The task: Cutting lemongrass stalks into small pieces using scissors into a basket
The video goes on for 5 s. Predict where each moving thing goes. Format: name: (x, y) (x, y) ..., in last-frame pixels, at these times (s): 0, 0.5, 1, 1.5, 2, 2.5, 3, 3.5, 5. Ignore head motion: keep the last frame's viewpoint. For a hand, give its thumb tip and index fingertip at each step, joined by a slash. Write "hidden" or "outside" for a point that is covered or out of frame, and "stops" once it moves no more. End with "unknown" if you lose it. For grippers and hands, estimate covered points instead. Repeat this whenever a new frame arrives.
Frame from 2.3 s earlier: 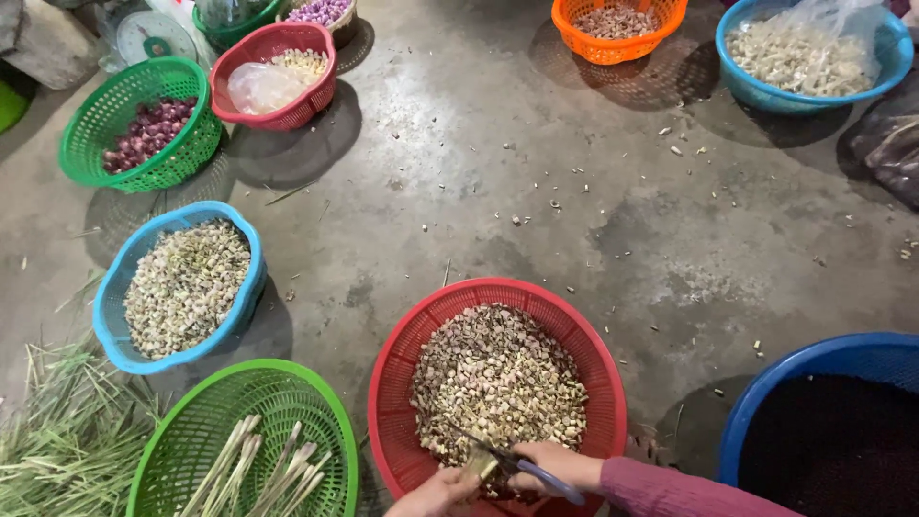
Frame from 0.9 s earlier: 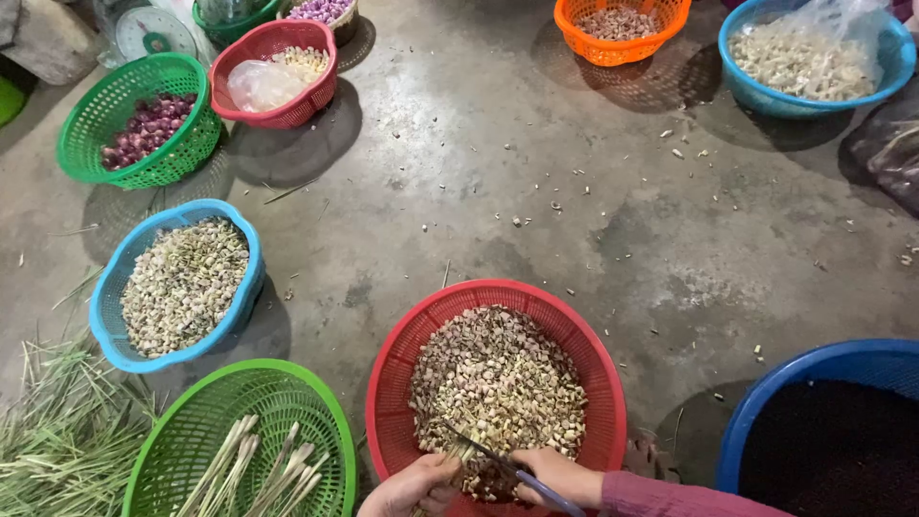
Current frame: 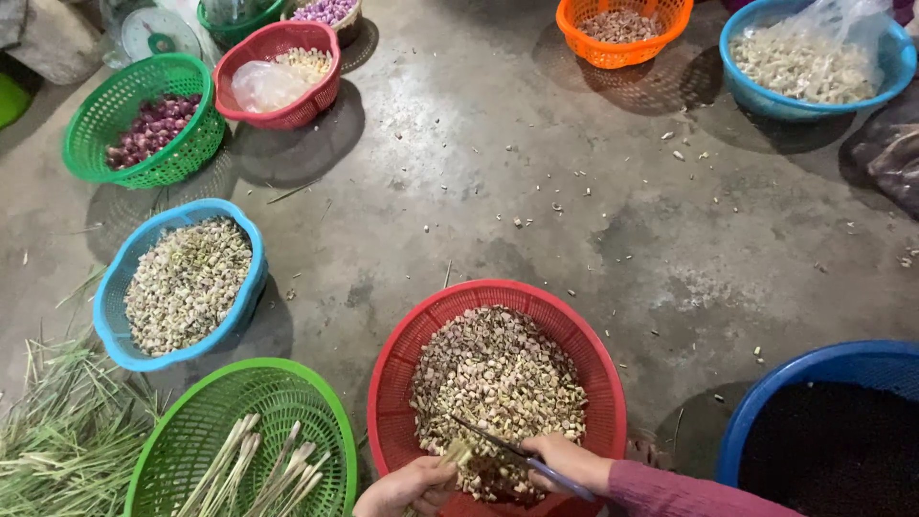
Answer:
purple-handled scissors: (523, 458) (509, 460) (511, 474) (510, 469) (557, 399) (495, 425) (476, 441) (477, 424) (526, 449)
bunch of short green lemongrass stalks: (449, 465) (453, 461) (453, 469) (465, 473) (399, 486) (428, 503) outside outside (461, 476)
left hand: (454, 469)/(443, 479) (465, 463)/(465, 465) (461, 469)/(451, 484) (474, 473)/(463, 490) (398, 446)/(409, 463) (451, 460)/(467, 450) (477, 503)/outside (481, 489)/(498, 489) (480, 448)/(493, 449)
right hand: (530, 469)/(525, 471) (499, 483)/(511, 472) (529, 495)/(522, 487) (517, 495)/(519, 480) (573, 405)/(573, 405) (486, 456)/(503, 431) (466, 479)/(467, 432) (480, 466)/(470, 429) (522, 468)/(530, 468)

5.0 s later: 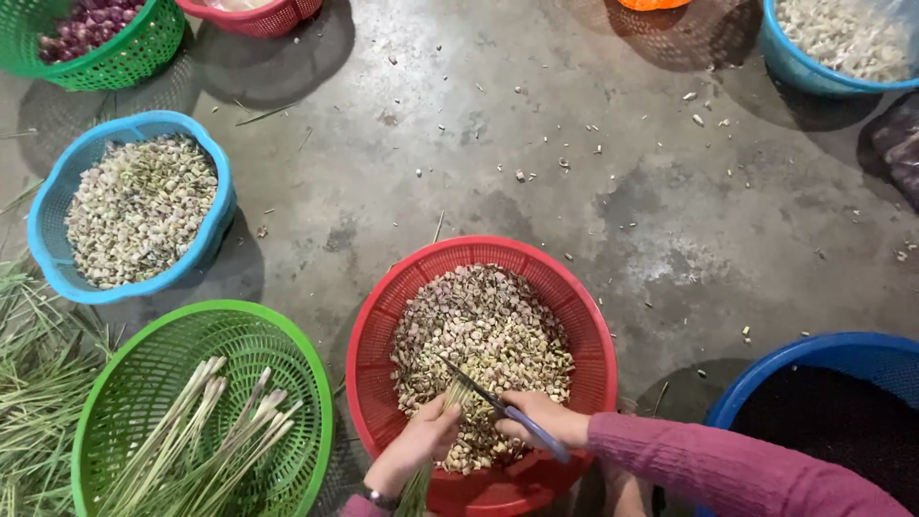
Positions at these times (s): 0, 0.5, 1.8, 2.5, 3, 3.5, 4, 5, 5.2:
purple-handled scissors: (504, 408) (524, 411) (527, 405) (499, 402) (507, 379) (480, 389) (461, 394) (493, 422) (501, 423)
bunch of short green lemongrass stalks: (437, 431) (412, 412) (413, 408) (426, 429) (444, 443) (454, 475) (443, 461) (439, 435) (434, 433)
left hand: (458, 405)/(471, 406) (429, 399)/(430, 408) (430, 398)/(434, 404) (454, 394)/(442, 409) (474, 428)/(489, 428) (478, 460)/(481, 468) (444, 481)/(438, 453) (446, 439)/(454, 439) (442, 432)/(438, 442)
right hand: (499, 426)/(506, 426) (520, 428)/(533, 427) (514, 426)/(537, 426) (487, 423)/(504, 415) (490, 421)/(493, 394) (470, 433)/(466, 405) (448, 437)/(450, 413) (485, 448)/(502, 441) (503, 446)/(508, 439)

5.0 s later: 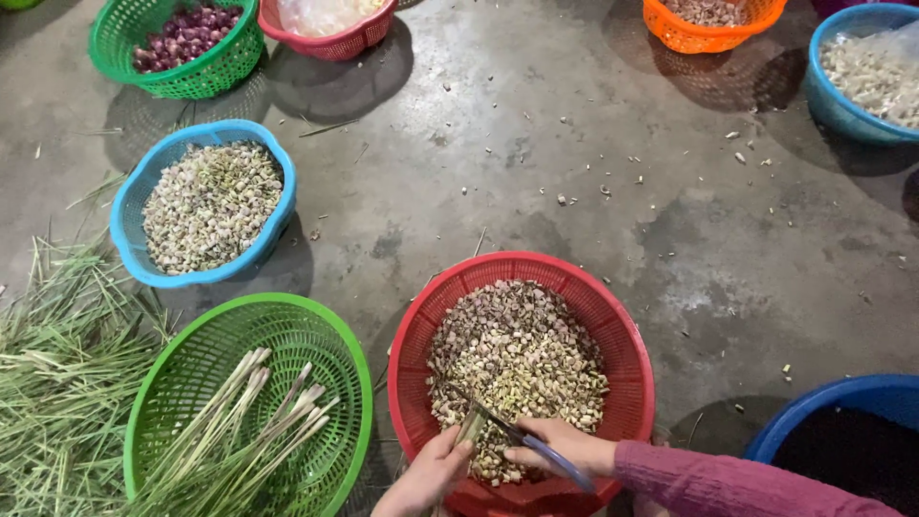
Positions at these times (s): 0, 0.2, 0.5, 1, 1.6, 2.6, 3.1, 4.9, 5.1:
purple-handled scissors: (517, 432) (525, 436) (537, 445) (538, 430) (526, 432) (530, 445) (529, 448) hidden hidden
bunch of short green lemongrass stalks: (462, 442) (459, 439) (463, 439) (455, 419) (467, 430) (465, 439) (456, 446) hidden hidden
bunch of long lemongrass stalks with pale bulbs: (273, 442) (273, 442) (273, 442) (273, 442) (273, 442) (273, 442) (273, 442) (236, 467) (250, 454)
left hand: (469, 446)/(477, 447) (466, 439)/(462, 447) (467, 441)/(463, 451) (462, 425)/(469, 426) (477, 431)/(479, 435) (481, 438)/(476, 448) (474, 450)/(467, 453) (294, 452)/(263, 413) (284, 426)/(267, 400)
right hand: (508, 457)/(524, 453) (525, 458)/(531, 452) (540, 462)/(540, 458) (526, 445)/(534, 449) (524, 453)/(534, 451) (531, 466)/(534, 460) (519, 471)/(536, 458) unknown

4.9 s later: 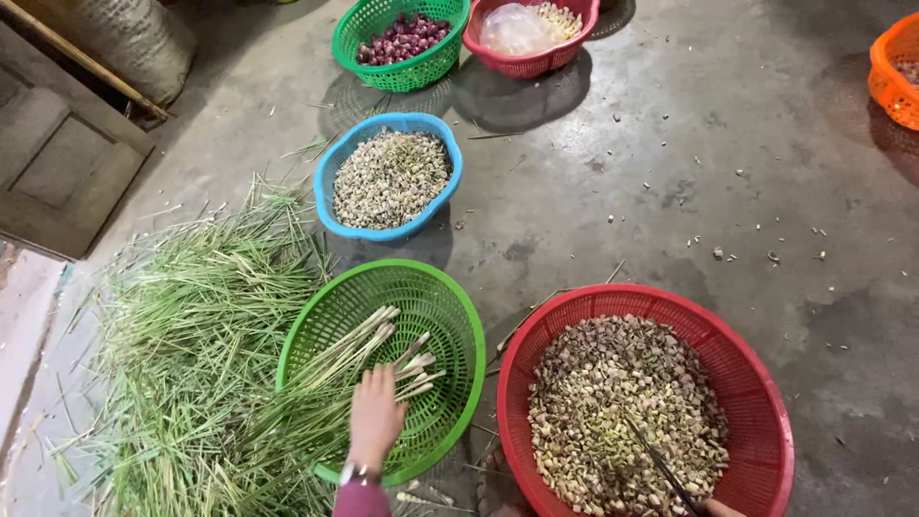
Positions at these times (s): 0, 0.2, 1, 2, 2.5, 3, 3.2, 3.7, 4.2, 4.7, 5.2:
purple-handled scissors: hidden hidden (675, 467) (663, 486) (658, 478) (639, 459) (680, 448) (626, 459) (670, 482) (642, 492) (625, 490)
bunch of long lemongrass stalks with pale bulbs: (359, 399) (368, 393) (471, 439) (573, 481) (595, 487) (620, 494) (607, 463) (610, 465) (598, 432) (579, 427) (579, 436)
left hand: (400, 408)/(386, 364) (395, 383)/(389, 356) (447, 420)/(461, 406) (560, 509)/(568, 487) unknown

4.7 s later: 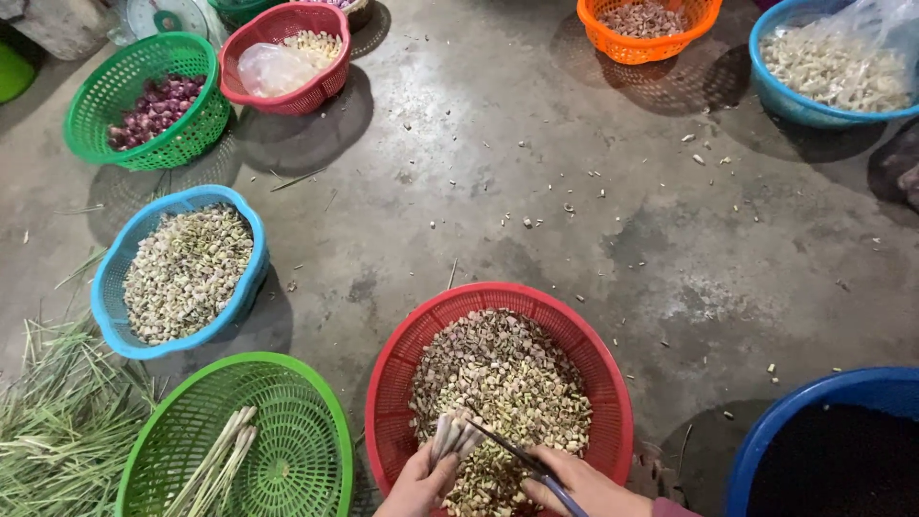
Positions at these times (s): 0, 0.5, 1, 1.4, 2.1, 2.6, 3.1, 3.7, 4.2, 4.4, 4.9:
purple-handled scissors: (534, 465) (527, 467) (525, 465) (527, 473) (524, 469) (523, 475) (517, 471) (524, 479) stops
bunch of long lemongrass stalks with pale bulbs: (449, 444) (459, 447) (471, 460) (460, 467) (472, 478) (444, 447) (451, 454) (455, 458) (467, 470) (463, 480) (480, 490)
left hand: (453, 460)/(461, 443) (462, 462)/(470, 461) (472, 476)/(488, 470) (459, 475)/(475, 467) (466, 492)/(486, 485) (449, 464)/(461, 454) (456, 467)/(447, 425) (455, 472)/(465, 478) (464, 481)/(485, 472) (459, 488)/(479, 480) (473, 498)/(495, 491)
right hand: (531, 487)/(520, 465) (522, 487)/(533, 483) (515, 486)/(520, 479) (525, 491)/(527, 485) (517, 490)/(530, 489) (519, 501)/(522, 488) (510, 492)/(511, 479) (537, 505)/(530, 497) (525, 502)/(526, 496) (531, 513)/(529, 504) (525, 508)/(538, 502)

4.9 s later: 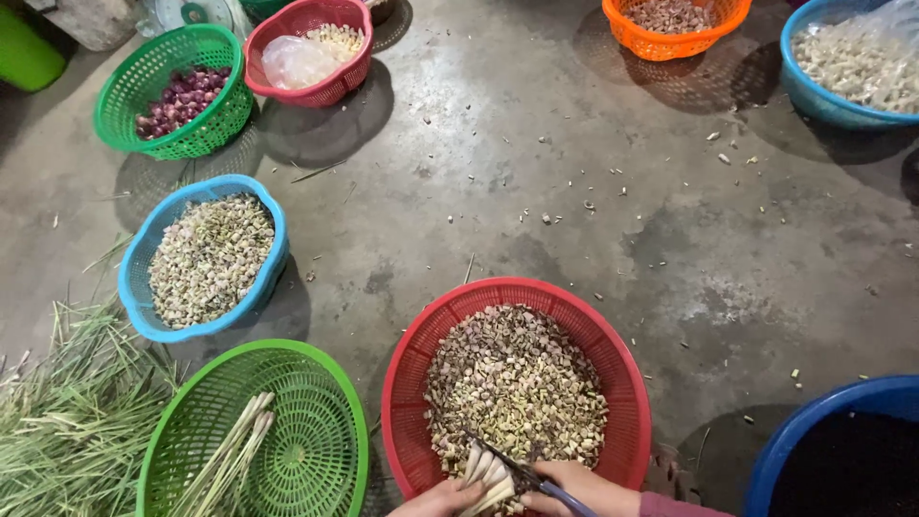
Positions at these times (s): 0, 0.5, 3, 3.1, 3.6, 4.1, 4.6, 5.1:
purple-handled scissors: (531, 478) (539, 497) (548, 501) (557, 491) (538, 482) (536, 476) (526, 461) (527, 471)
bunch of long lemongrass stalks with pale bulbs: (485, 483) (480, 499) (473, 495) (465, 479) (473, 461) (470, 459) (471, 451) (480, 467)
left hand: (478, 490)/(500, 484) (468, 510)/(486, 504) (457, 495)/(464, 500) (456, 485)/(476, 463) (478, 478)/(480, 438) (469, 472)/(486, 455) (471, 459)/(484, 456) (477, 477)/(496, 456)
right hand: (530, 502)/(543, 497) (570, 511)/(535, 491) (576, 510)/(556, 500) (579, 508)/(557, 494) (538, 514)/(532, 486) (540, 505)/(538, 491) (518, 485)/(522, 473) (522, 497)/(529, 484)

